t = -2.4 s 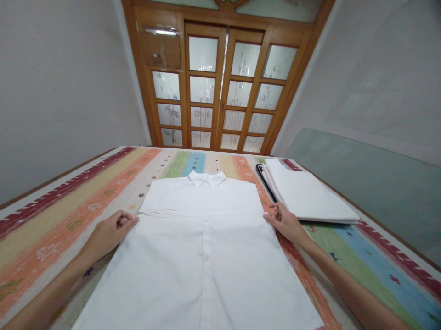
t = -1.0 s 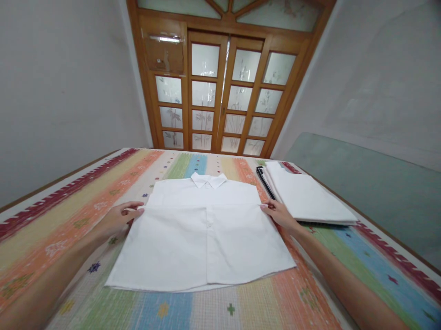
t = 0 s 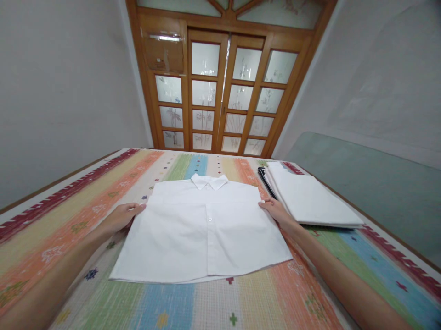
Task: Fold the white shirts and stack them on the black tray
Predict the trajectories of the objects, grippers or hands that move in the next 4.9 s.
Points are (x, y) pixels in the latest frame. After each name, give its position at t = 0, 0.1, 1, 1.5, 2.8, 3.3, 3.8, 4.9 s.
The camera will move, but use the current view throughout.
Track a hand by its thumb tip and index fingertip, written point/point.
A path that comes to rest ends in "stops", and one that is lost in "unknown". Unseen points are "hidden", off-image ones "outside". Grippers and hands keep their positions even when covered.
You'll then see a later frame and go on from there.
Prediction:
white collared shirt: (207, 225) (207, 226) (208, 233) (209, 237) (208, 238) (207, 216) stops
left hand: (150, 206)/(140, 216) (147, 213)/(134, 225) (142, 219)/(146, 216) (146, 221)/(146, 216) unknown
right hand: (258, 204)/(262, 204) (262, 207)/(264, 207) (271, 214)/(268, 213) (271, 216)/(272, 218) (285, 229)/(282, 227) (269, 193)/(266, 191) (266, 218)/(266, 212) (275, 238)/(273, 227)

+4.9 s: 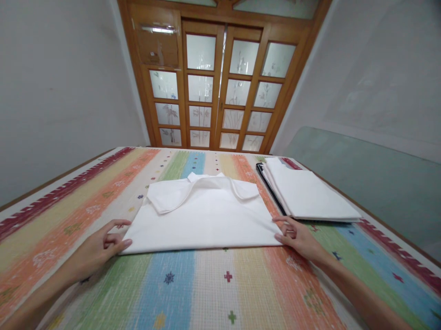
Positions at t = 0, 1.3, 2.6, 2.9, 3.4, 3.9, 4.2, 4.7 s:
left hand: (133, 241)/(131, 228) (130, 240)/(132, 232) (192, 240)/(197, 227) (205, 219)/(206, 208) (202, 212)/(201, 199) (197, 205)/(193, 193) (188, 199)/(185, 189) (170, 191)/(166, 185)
right hand: (274, 234)/(271, 223) (275, 233)/(274, 228) (224, 236)/(216, 219) (211, 232)/(205, 213) (209, 224)/(205, 207) (212, 204)/(212, 193) (224, 197)/(225, 188) (237, 193)/(240, 186)

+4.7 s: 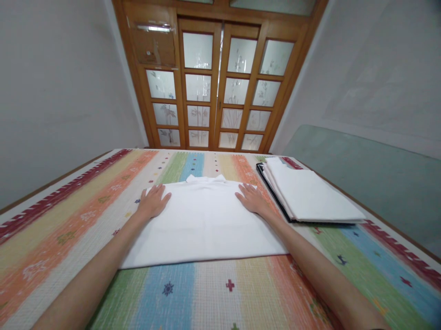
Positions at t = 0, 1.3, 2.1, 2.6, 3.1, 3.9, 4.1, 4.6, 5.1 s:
left hand: (169, 194)/(164, 188) (155, 192)/(155, 191) (150, 180)/(150, 182) (154, 184)/(156, 185) (154, 186)/(153, 185) (150, 186)/(149, 183) (155, 183)/(157, 180) (219, 193)/(217, 185) (214, 190)/(213, 183)

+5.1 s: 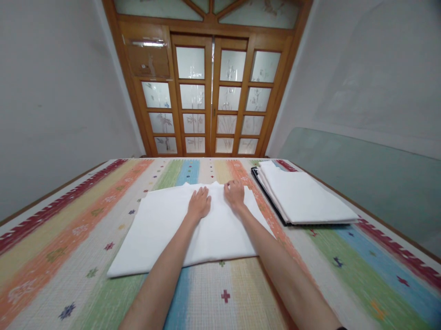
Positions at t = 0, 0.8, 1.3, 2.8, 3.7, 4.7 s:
left hand: (210, 197)/(209, 190) (191, 195)/(191, 188) (169, 199)/(167, 192) (207, 240)/(210, 224) (167, 228)/(165, 214) (207, 255)/(206, 232)
right hand: (228, 185)/(227, 187) (206, 195)/(207, 189) (227, 194)/(234, 186) (230, 197)/(231, 190) (227, 242)/(224, 214) (202, 224)/(196, 213)

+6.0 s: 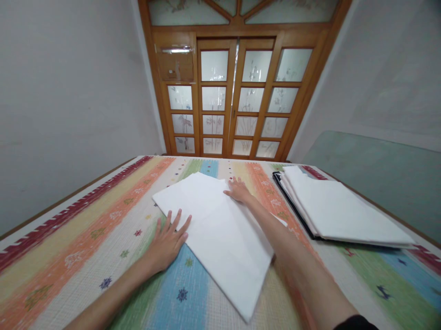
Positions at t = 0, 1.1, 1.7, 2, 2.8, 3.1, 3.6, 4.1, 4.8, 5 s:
white collared shirt: (216, 229) (215, 228) (214, 229) (214, 230) (220, 232) (220, 234) (224, 221) (231, 247) (221, 248) (223, 248)
left hand: (186, 235)/(190, 218) (183, 204)/(181, 195) (190, 204)/(182, 193) (191, 208)/(190, 201) (190, 200)/(187, 190) (190, 200)/(188, 190) (183, 191)/(180, 189) (187, 185)/(182, 186) (197, 222)/(196, 214) (205, 275)/(212, 251)
right hand: (224, 192)/(228, 181) (250, 206)/(250, 197) (243, 204)/(245, 192) (241, 211)/(239, 199) (255, 197)/(251, 186) (260, 198)/(255, 187) (272, 184)/(274, 184) (275, 183)/(272, 182) (232, 256)/(225, 234) (233, 300)/(228, 275)

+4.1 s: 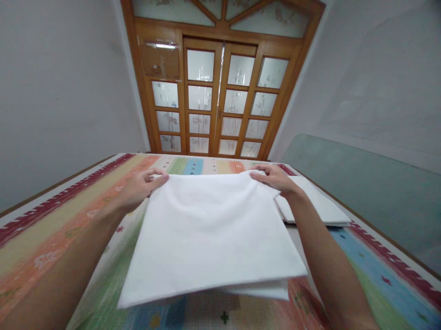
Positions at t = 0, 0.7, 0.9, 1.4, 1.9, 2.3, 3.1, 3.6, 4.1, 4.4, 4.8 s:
white collared shirt: (210, 234) (203, 238) (204, 236) (206, 234) (207, 238) (206, 240) (206, 242) stops
left hand: (170, 179)/(166, 181) (181, 215)/(180, 208) (187, 260)/(195, 240) (193, 266)/(204, 253) (181, 267)/(200, 253) (189, 285)/(203, 254) (206, 216)/(206, 204) (204, 222)/(201, 205) (195, 213)/(193, 204) (201, 207)/(202, 208) (192, 203)/(189, 207)
right hand: (249, 176)/(248, 176) (212, 243)/(207, 225) (212, 279)/(208, 260) (216, 258)/(211, 259) (213, 277)/(204, 264) (220, 273)/(205, 260) (210, 216)/(210, 203) (223, 219)/(231, 202) (213, 225)/(217, 207) (200, 231)/(202, 211) (218, 290)/(206, 251)

